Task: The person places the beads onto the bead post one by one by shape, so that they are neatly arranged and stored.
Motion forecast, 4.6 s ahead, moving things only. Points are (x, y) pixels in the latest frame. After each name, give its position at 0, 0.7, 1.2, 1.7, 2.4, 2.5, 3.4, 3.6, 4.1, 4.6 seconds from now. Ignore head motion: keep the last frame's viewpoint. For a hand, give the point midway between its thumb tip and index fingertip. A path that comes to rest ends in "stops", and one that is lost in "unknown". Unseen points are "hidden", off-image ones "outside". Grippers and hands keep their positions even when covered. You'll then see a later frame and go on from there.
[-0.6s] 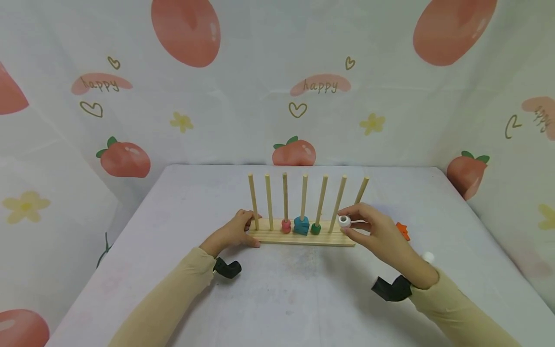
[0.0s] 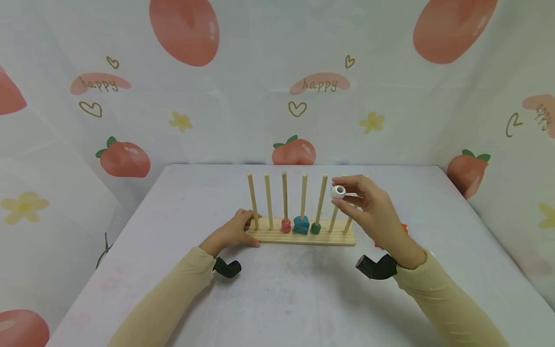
white round bead: (338, 192) (332, 166) (327, 168) (326, 169) (317, 223) stops
right hand: (334, 195) (327, 169) (322, 169) (321, 170) (322, 173) (322, 173) (384, 189) (395, 201) (422, 225) (428, 248)

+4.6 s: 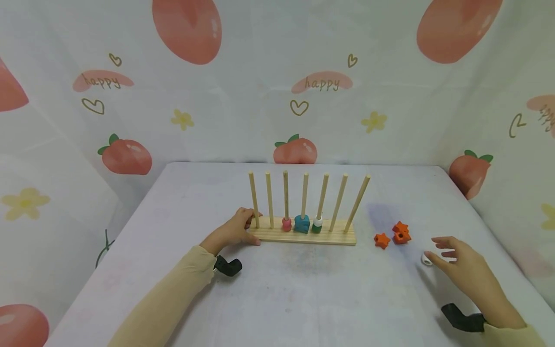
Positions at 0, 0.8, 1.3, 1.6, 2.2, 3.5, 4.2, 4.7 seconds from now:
white round bead: (427, 259) (426, 258) (424, 255) (427, 249) (420, 232) (364, 216) (347, 209) (349, 189)
right hand: (428, 248) (425, 261) (423, 259) (425, 252) (418, 233) (359, 219) (342, 214) (342, 194)

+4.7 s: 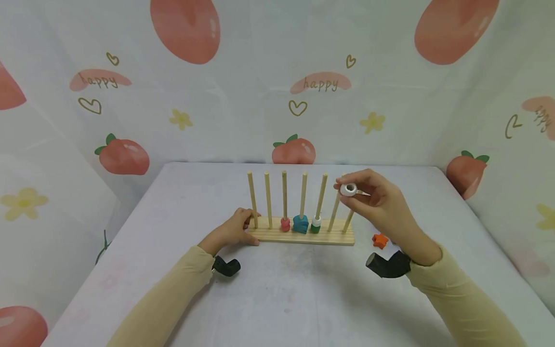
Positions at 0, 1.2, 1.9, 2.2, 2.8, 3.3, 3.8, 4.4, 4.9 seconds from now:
white round bead: (349, 189) (332, 155) (326, 167) (326, 170) (327, 169) (325, 170) (318, 216) stops
right hand: (341, 194) (327, 158) (323, 170) (323, 173) (324, 173) (323, 173) (324, 173) (334, 174) (371, 188)

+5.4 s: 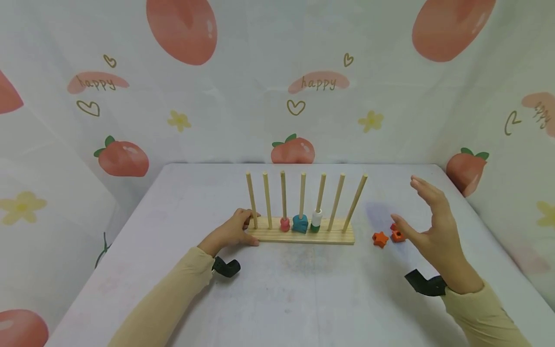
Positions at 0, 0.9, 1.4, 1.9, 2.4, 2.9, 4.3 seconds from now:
orange star bead: (398, 236) (398, 236) (399, 234) (400, 232) (389, 218) (379, 203) (352, 161)
right hand: (404, 201) (397, 232) (398, 238) (398, 239) (386, 219) (376, 204) (356, 163)

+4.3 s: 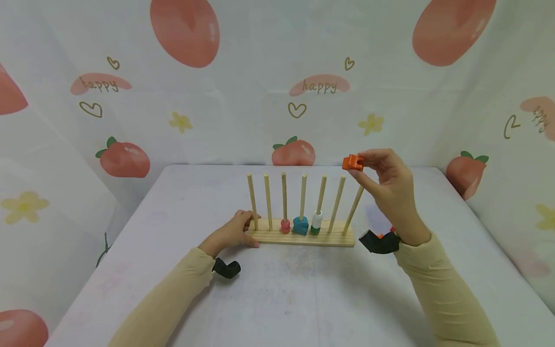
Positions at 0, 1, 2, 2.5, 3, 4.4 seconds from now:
orange star bead: (353, 163) (346, 170) (330, 230) stops
right hand: (356, 165) (345, 169) (349, 174) (362, 182) (375, 203) (370, 241)

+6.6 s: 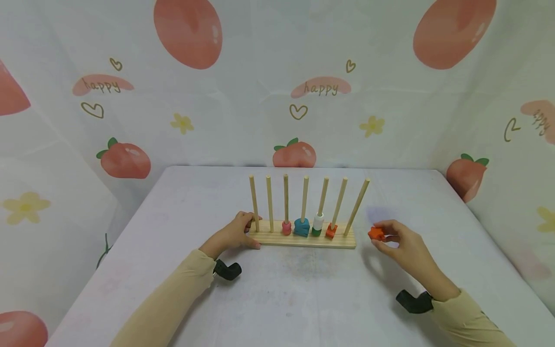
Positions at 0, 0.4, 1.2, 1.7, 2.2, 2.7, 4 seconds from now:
orange star bead: (376, 233) (375, 233) (374, 232) (367, 223) (370, 206) (378, 179) (350, 173)
right hand: (373, 236) (370, 236) (364, 236) (360, 228) (364, 212) (372, 182) (345, 173)

